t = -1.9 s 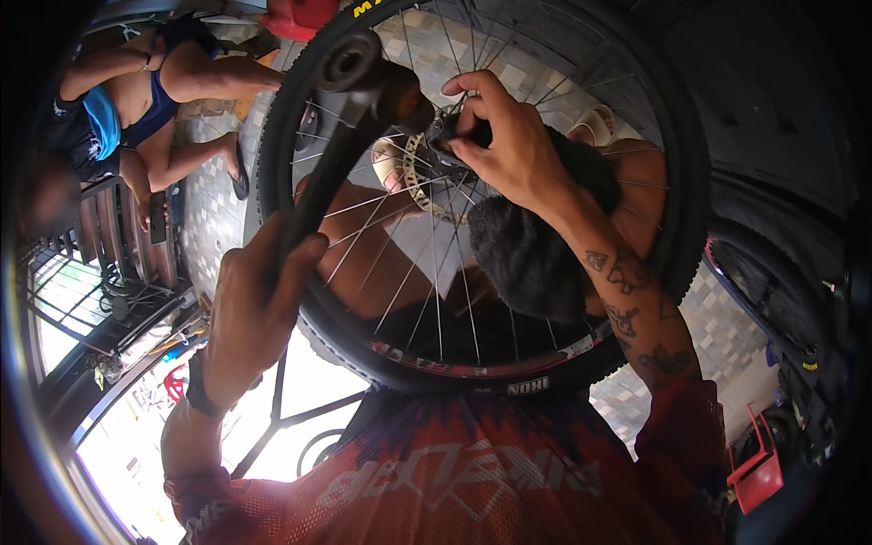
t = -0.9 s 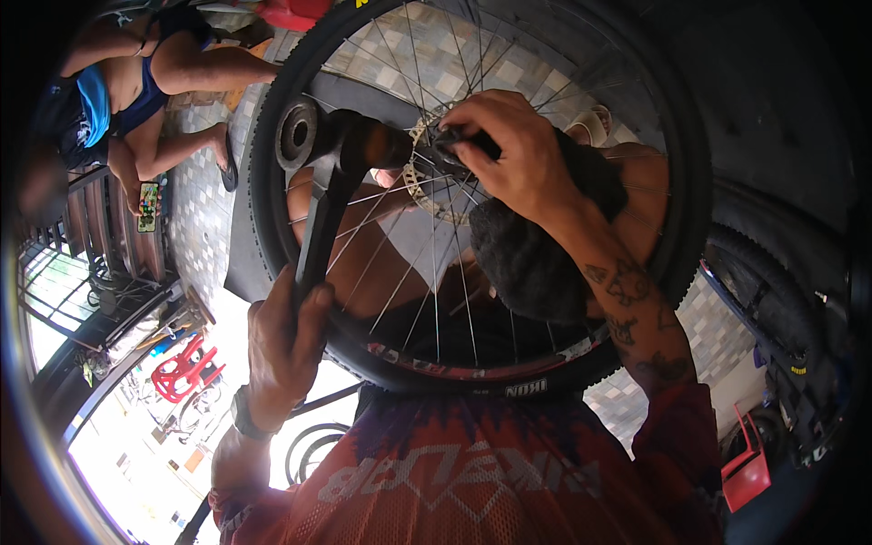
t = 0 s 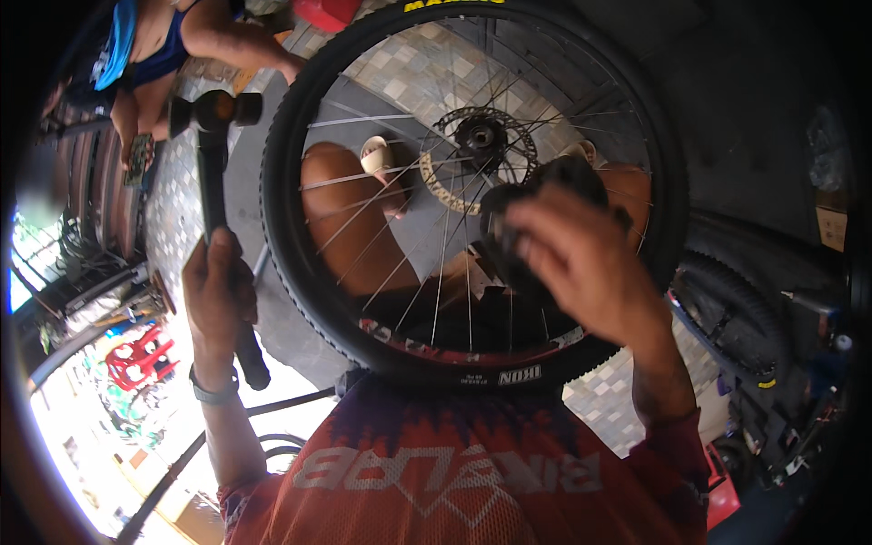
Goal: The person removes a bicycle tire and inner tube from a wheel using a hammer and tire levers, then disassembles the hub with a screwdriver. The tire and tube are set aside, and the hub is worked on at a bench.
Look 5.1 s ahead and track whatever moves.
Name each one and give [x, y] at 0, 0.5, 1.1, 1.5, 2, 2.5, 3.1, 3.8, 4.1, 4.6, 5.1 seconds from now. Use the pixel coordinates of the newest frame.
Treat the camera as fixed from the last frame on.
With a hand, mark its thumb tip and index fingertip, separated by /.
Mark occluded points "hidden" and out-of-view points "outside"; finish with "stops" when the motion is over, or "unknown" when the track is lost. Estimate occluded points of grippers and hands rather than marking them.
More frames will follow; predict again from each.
black-handled hammer: [214, 204] [220, 345] [264, 371] [254, 353] [256, 344] [236, 259] [149, 215] [187, 207] [207, 204] [178, 217] [209, 201]
bicycle wheel with Maxxis tire and disc rotor: [477, 153] [486, 122] [522, 104] [503, 138] [505, 138] [501, 39] outside [417, 153] [397, 172] [384, 169] [384, 169]
dark gray rag: [538, 211] [691, 268] [552, 70] [512, 129] [509, 147] [713, 53] hidden [746, 76] [684, 99] [612, 131] [430, 151]
thin metal punch: hidden hidden hidden hidden hidden hidden hidden hidden outside [657, 85] [389, 121]
left hand: [217, 223]/[235, 257] [223, 356]/[249, 368] [267, 376]/[288, 386] [259, 360]/[277, 374] [267, 355]/[279, 369] [248, 254]/[251, 243] [131, 210]/[134, 184] [192, 191]/[205, 196] [216, 189]/[223, 199] [193, 214]/[196, 226] [231, 250]/[227, 230]
right hand: [529, 248]/[517, 219] [618, 197]/[611, 187] outside [570, 43]/[578, 63] [581, 77]/[582, 96] unknown

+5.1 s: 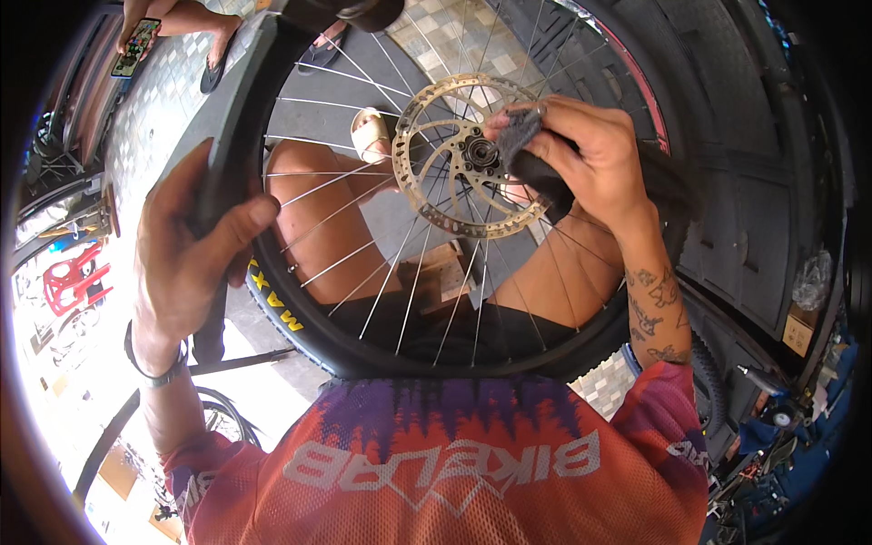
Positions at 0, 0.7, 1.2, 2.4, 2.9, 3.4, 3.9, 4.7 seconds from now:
black-handled hammer: [245, 123] [298, 176] [387, 165] [301, 116] [347, 139] [358, 150] [368, 159] [230, 97]
dark gray rag: [552, 174] [546, 173] [538, 174] [550, 168] [541, 171] [540, 174] [539, 173] [574, 161]
thin metal punch: [518, 120] [517, 128] [500, 130] [520, 122] [511, 128] [510, 126] [505, 126] [565, 91]
left hand: [267, 206]/[254, 170] [302, 270]/[263, 163] [328, 277]/[298, 221] [268, 227]/[248, 154] [296, 242]/[270, 195] [309, 258]/[282, 191] [312, 261]/[287, 230] [203, 207]/[225, 228]
right hand: [525, 133]/[506, 115] [527, 134]/[502, 116] [503, 138]/[482, 125] [519, 131]/[499, 119] [512, 141]/[489, 128] [512, 140]/[488, 126] [505, 142]/[493, 120] [558, 103]/[525, 87]

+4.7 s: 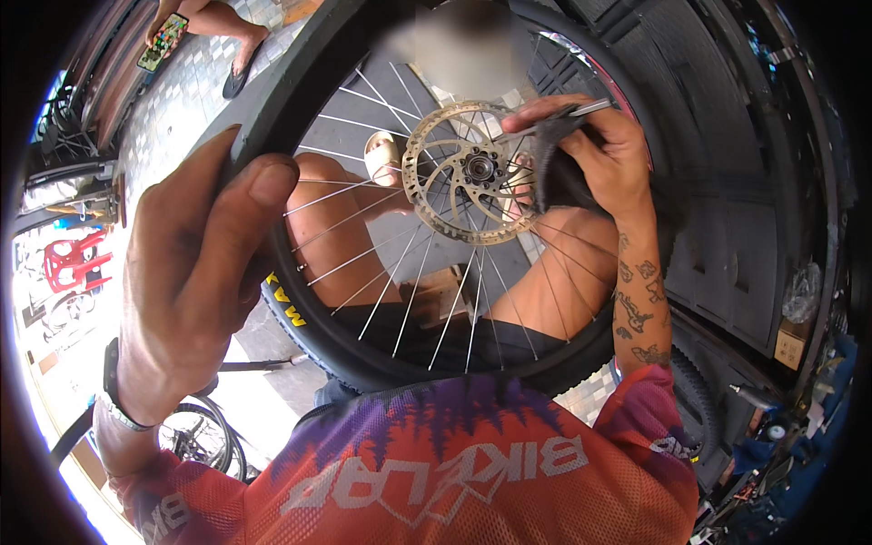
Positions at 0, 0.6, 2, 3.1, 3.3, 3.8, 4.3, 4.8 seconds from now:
black-handled hammer: [293, 89] [280, 131] [306, 145] [372, 160] [331, 100] [180, 124] [200, 225] [195, 217]
dark gray rag: [565, 177] [533, 168] [577, 176] [603, 180] [613, 185] [618, 192] [569, 192] [668, 178]
thin metal punch: [559, 117] [518, 114] [510, 127] [490, 145] [474, 136] [567, 75] [587, 73] [722, 119]
left hand: [260, 168]/[265, 199] [253, 202]/[261, 229] [286, 198]/[285, 205] [318, 254]/[300, 199] [323, 197]/[320, 177] [155, 162]/[194, 223] [190, 252]/[219, 284] [209, 211]/[211, 216]
right hand: [553, 127]/[526, 113] [522, 130]/[489, 116] [471, 141]/[454, 157] [445, 153]/[437, 174] [437, 158]/[459, 182] [533, 81]/[546, 124] [559, 67]/[569, 118] [698, 108]/[709, 142]

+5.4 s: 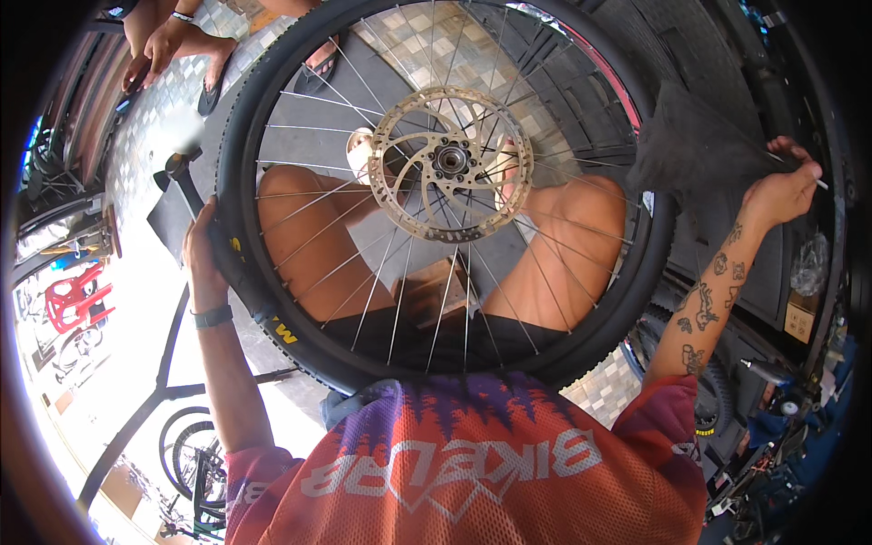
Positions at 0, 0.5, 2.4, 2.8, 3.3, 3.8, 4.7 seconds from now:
black-handled hammer: [204, 225] [207, 226] [205, 243] [205, 194] [82, 156] [178, 142] [179, 125]
bicycle wheel with Maxxis tire and disc rotor: [450, 166] [452, 167] [442, 173] [435, 161] outside [429, 175] [482, 184]
dark gray rag: [698, 157] [687, 140] [747, 257] [716, 228] [663, 190] [586, 175] hidden
thin metal punch: [801, 170] [785, 120] hidden hidden hidden [681, 195] [558, 159]
left hand: [208, 200]/[218, 203] [211, 202]/[222, 202] [200, 222]/[217, 218] [200, 165]/[211, 168] [55, 143]/[73, 104] [195, 147]/[202, 145] [196, 141]/[194, 154]
right hand: [811, 162]/[786, 141] [799, 115]/[753, 75] [790, 252]/[781, 240] [661, 174]/[648, 177] [788, 131]/[786, 107] [681, 178]/[657, 154] [505, 183]/[501, 170]

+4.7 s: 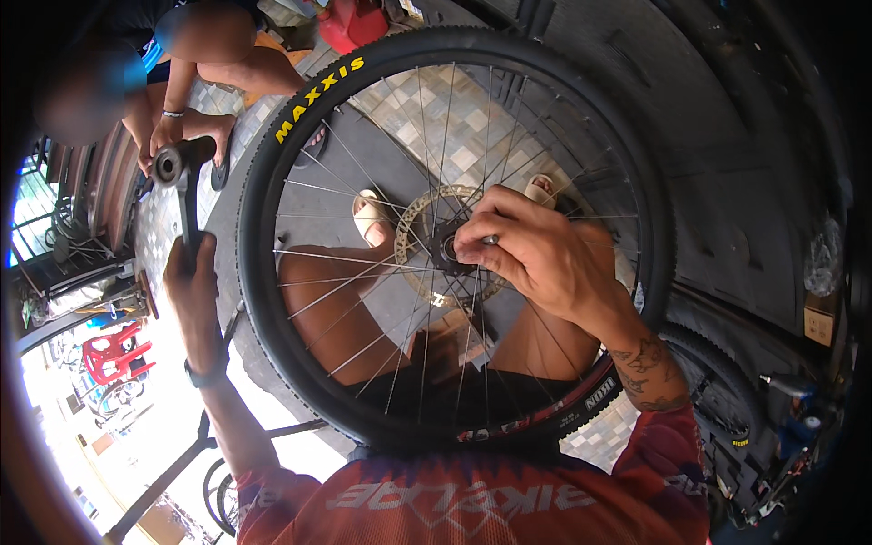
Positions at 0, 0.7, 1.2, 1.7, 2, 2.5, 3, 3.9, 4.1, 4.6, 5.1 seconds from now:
black-handled hammer: [189, 225] [300, 273] [325, 267] [276, 261] [287, 260] [342, 266] [348, 262] [214, 311] [221, 341] [234, 400] [216, 359]
bicycle wheel with Maxxis tire and disc rotor: [456, 245] [456, 245] [456, 245] [456, 245] [456, 245] [456, 245] [456, 245] [456, 245] [443, 249] [430, 340] [431, 244]
thin metal punch: [485, 241] [465, 247] [462, 246] [462, 246] [468, 237] [451, 234] [450, 241] [450, 241] [438, 233] hidden hidden
left hand: [206, 238]/[208, 248] [303, 323]/[279, 295] [330, 338]/[300, 304] [286, 305]/[277, 317] [295, 308]/[288, 320] [344, 310]/[313, 304] [329, 319]/[301, 310] [229, 322]/[235, 339] [238, 338]/[245, 333] [255, 420]/[248, 371] [185, 277]/[202, 249]
right hand: [463, 256]/[458, 244] [449, 259]/[454, 237] [468, 250]/[465, 207] [467, 239]/[455, 205] [432, 248]/[433, 231] [438, 248]/[441, 224] [459, 223]/[457, 188] [472, 236]/[466, 186] [431, 237]/[437, 215] [570, 414]/[586, 367] [617, 114]/[572, 87]

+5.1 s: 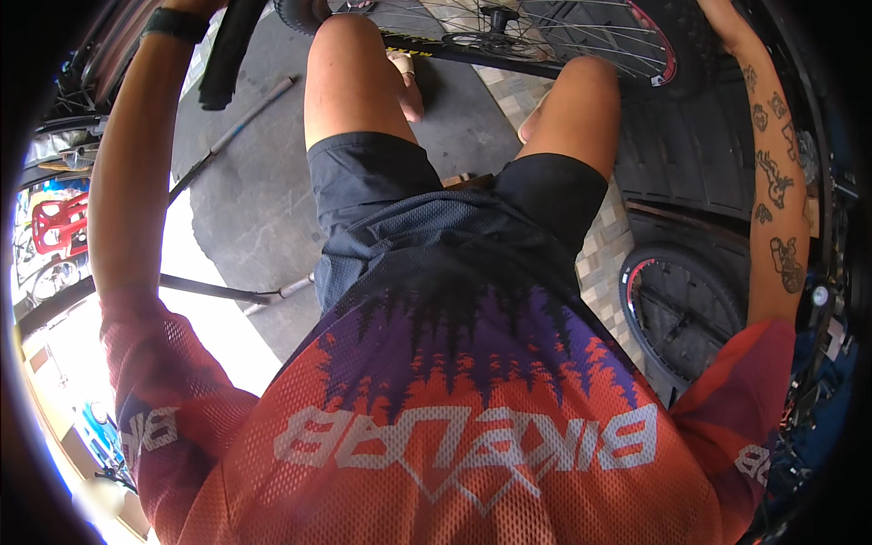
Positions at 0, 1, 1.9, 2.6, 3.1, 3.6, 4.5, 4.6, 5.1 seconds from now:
black-handled hammer: [234, 34] [296, 118] [297, 56] outside outside outside outside outside outside
bicycle wheel with Maxxis tire and disc rotor: [497, 25] [499, 37] [516, 23] stops
thin metal punch: hidden [579, 160] outside [514, 9] [497, 3] [497, 3] [508, 8] stops
left hand: outside [313, 125]/[307, 126] [325, 60]/[310, 62] outside outside outside outside outside outside
right hand: outside [577, 164]/[582, 171] [529, 3]/outside [517, 8]/[519, 7] [527, 6]/outside [522, 4]/[520, 6] [509, 2]/outside [506, 4]/outside [505, 10]/[511, 4]

